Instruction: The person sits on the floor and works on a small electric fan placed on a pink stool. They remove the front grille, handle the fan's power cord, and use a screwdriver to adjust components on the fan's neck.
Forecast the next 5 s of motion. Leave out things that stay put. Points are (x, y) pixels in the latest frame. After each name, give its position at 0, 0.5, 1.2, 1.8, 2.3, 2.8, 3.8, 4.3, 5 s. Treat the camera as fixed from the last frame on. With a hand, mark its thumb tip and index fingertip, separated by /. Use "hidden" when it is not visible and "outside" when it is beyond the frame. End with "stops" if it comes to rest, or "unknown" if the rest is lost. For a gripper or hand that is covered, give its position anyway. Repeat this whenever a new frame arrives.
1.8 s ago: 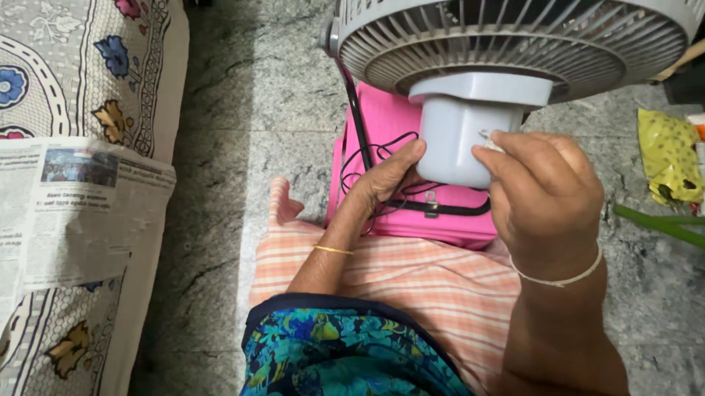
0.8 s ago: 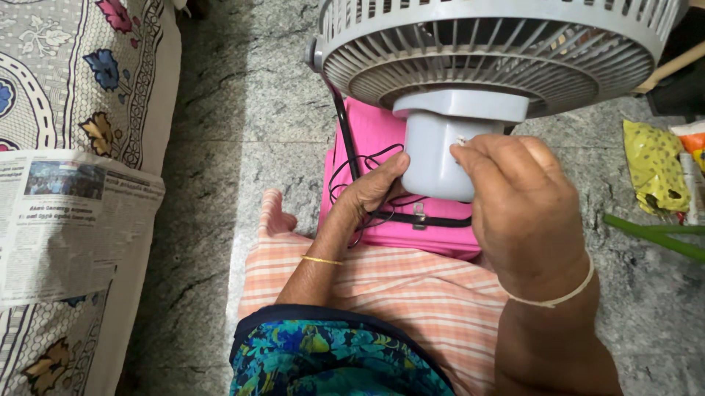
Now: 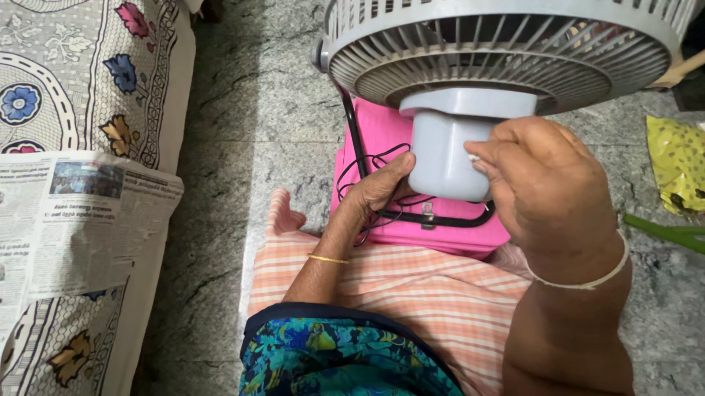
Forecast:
black power cord with plug: (369, 167) (369, 167) (369, 167) (369, 167) (369, 167) (369, 167) (369, 167) (394, 149) (352, 168)
small white cleaning wad: (475, 158) (460, 176) (492, 171) hidden hidden hidden hidden hidden hidden
left hand: (409, 154)/(438, 154) (403, 153)/(435, 153) (385, 129)/(400, 149) (363, 142)/(355, 108) (364, 145)/(361, 115) (356, 93)/(338, 69) (355, 105)/(324, 83) (378, 120)/(354, 98) (422, 185)/(406, 123)
right hand: (476, 161)/(471, 144) (487, 188)/(465, 165) (492, 173)/(494, 161) (562, 150)/(559, 144) (504, 153)/(518, 148) (539, 121)/(559, 93) (540, 135)/(550, 123) (515, 162)/(511, 153) (461, 163)/(467, 149)

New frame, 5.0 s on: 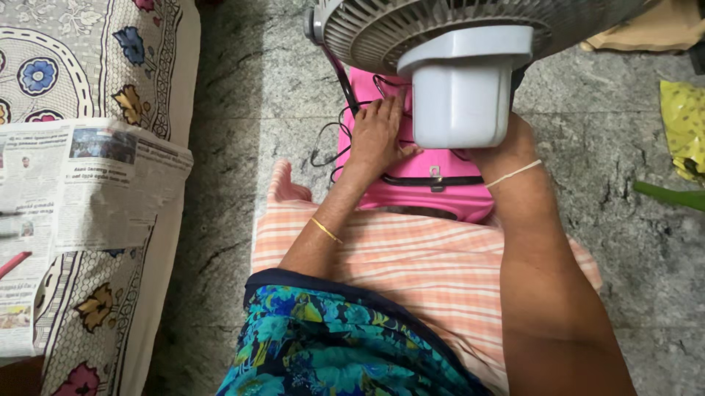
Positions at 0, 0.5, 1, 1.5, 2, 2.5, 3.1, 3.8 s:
black power cord with plug: (347, 132) (388, 132) (418, 122) (528, 94) (545, 125) (703, 180) (562, 133) (557, 186)
left hand: (420, 152)/(402, 89) (385, 138)/(392, 124) (417, 135)/(394, 123) (516, 112)/(514, 87) (507, 148)/(528, 110) (485, 137)/(452, 81) (506, 146)/(503, 159) (589, 182)/(570, 117)
right hand: (457, 128)/(463, 113) (511, 104)/(507, 101) (475, 126)/(470, 111) (575, 69)/(594, 49) (703, 112)/(672, 110) outside/(676, 142) (652, 166)/outside (666, 187)/(599, 120)

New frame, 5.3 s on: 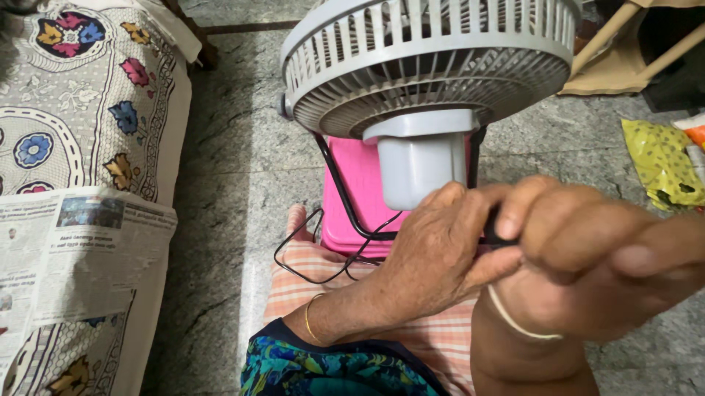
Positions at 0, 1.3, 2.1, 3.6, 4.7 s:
black power cord with plug: (490, 233) (453, 207) (510, 225) (484, 238) (475, 194)
left hand: (520, 261)/(499, 203) (441, 289)/(431, 152) (477, 237)/(466, 216) (472, 254)/(450, 222) (436, 193)/(443, 177)
right hand: (678, 271)/(623, 255) (438, 223)/(461, 178) (605, 223)/(604, 191) (472, 247)/(491, 231) (449, 202)/(463, 174)

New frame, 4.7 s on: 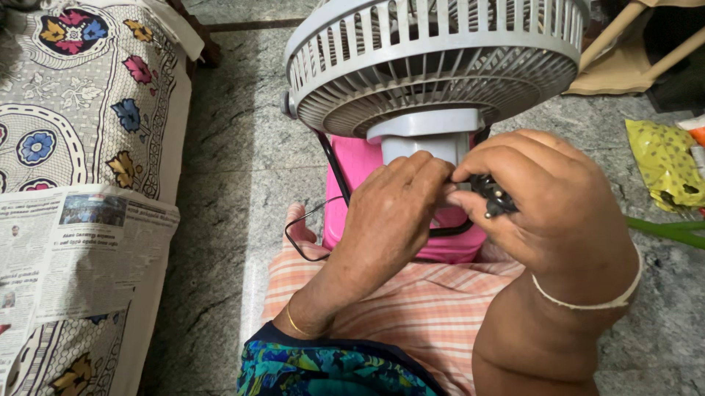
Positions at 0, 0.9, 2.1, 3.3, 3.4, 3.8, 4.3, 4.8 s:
black power cord with plug: (479, 192) (459, 170) (533, 219) (558, 284) (545, 278) (576, 218) (519, 255) (570, 274)
left hand: (439, 191)/(446, 175) (395, 181)/(379, 178) (441, 231)/(387, 151) (489, 240)/(482, 230) (511, 239)/(499, 229) (474, 247)/(442, 227) (487, 265)/(489, 242) (484, 218)/(480, 202)
right hand: (452, 201)/(467, 172) (497, 187)/(516, 155) (499, 226)/(524, 204) (597, 334)/(593, 289) outside/(663, 314) (531, 260)/(587, 205) (476, 267)/(494, 230) outside/(686, 348)

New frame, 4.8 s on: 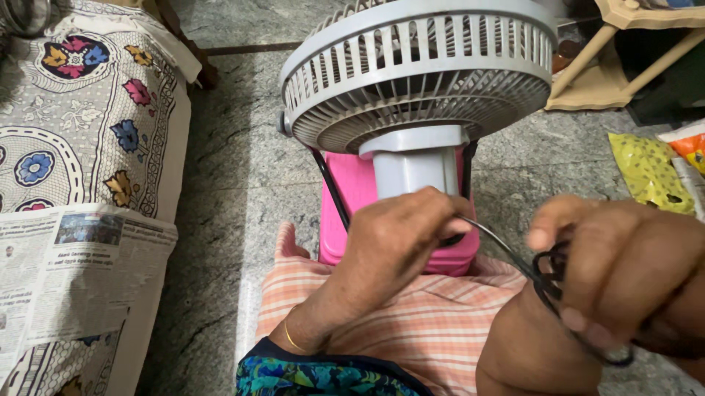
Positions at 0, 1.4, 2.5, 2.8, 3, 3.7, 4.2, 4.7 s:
black power cord with plug: (545, 275) (542, 262) (367, 245) (423, 211) (373, 208) (408, 213) (471, 238) (388, 178)
left hand: (467, 225)/(462, 210) (467, 230)/(464, 212) (330, 256)/(346, 168) (453, 314)/(398, 165) (424, 232)/(383, 171) (394, 243)/(399, 138) (495, 296)/(459, 148) (398, 152)/(368, 92)
right hand: (669, 344)/(650, 339) (551, 251)/(558, 244) (379, 309)/(374, 208) (437, 258)/(424, 157) (389, 222)/(396, 164) (390, 290)/(424, 174) (481, 225)/(475, 192) (453, 259)/(482, 94)

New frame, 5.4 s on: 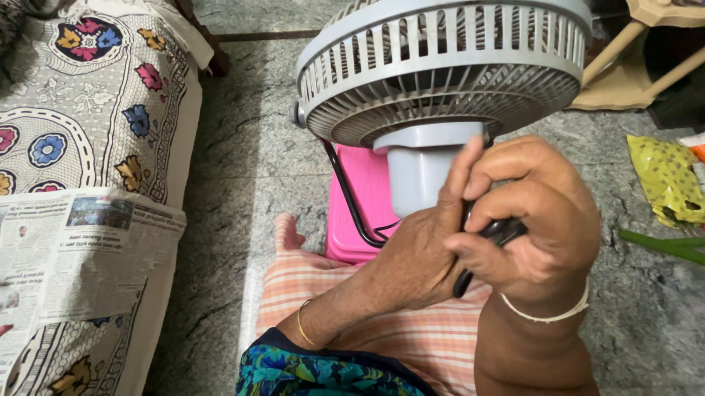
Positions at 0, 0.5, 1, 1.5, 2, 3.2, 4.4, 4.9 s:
black power cord with plug: (490, 236) (483, 242) (466, 220) (311, 182) (451, 228) (368, 184) (416, 198) (387, 183)
left hand: (490, 239)/(453, 144) (495, 316)/(495, 166) (463, 250)/(475, 202) (307, 189)/(322, 147) (467, 246)/(447, 182) (382, 135)/(380, 121) (438, 192)/(442, 152) (435, 205)/(403, 132)
right hand: (438, 243)/(474, 209) (519, 230)/(531, 206) (482, 284)/(485, 174) (395, 229)/(386, 178) (468, 221)/(488, 194) (387, 245)/(397, 201) (469, 207)/(485, 164) (474, 239)/(446, 228)

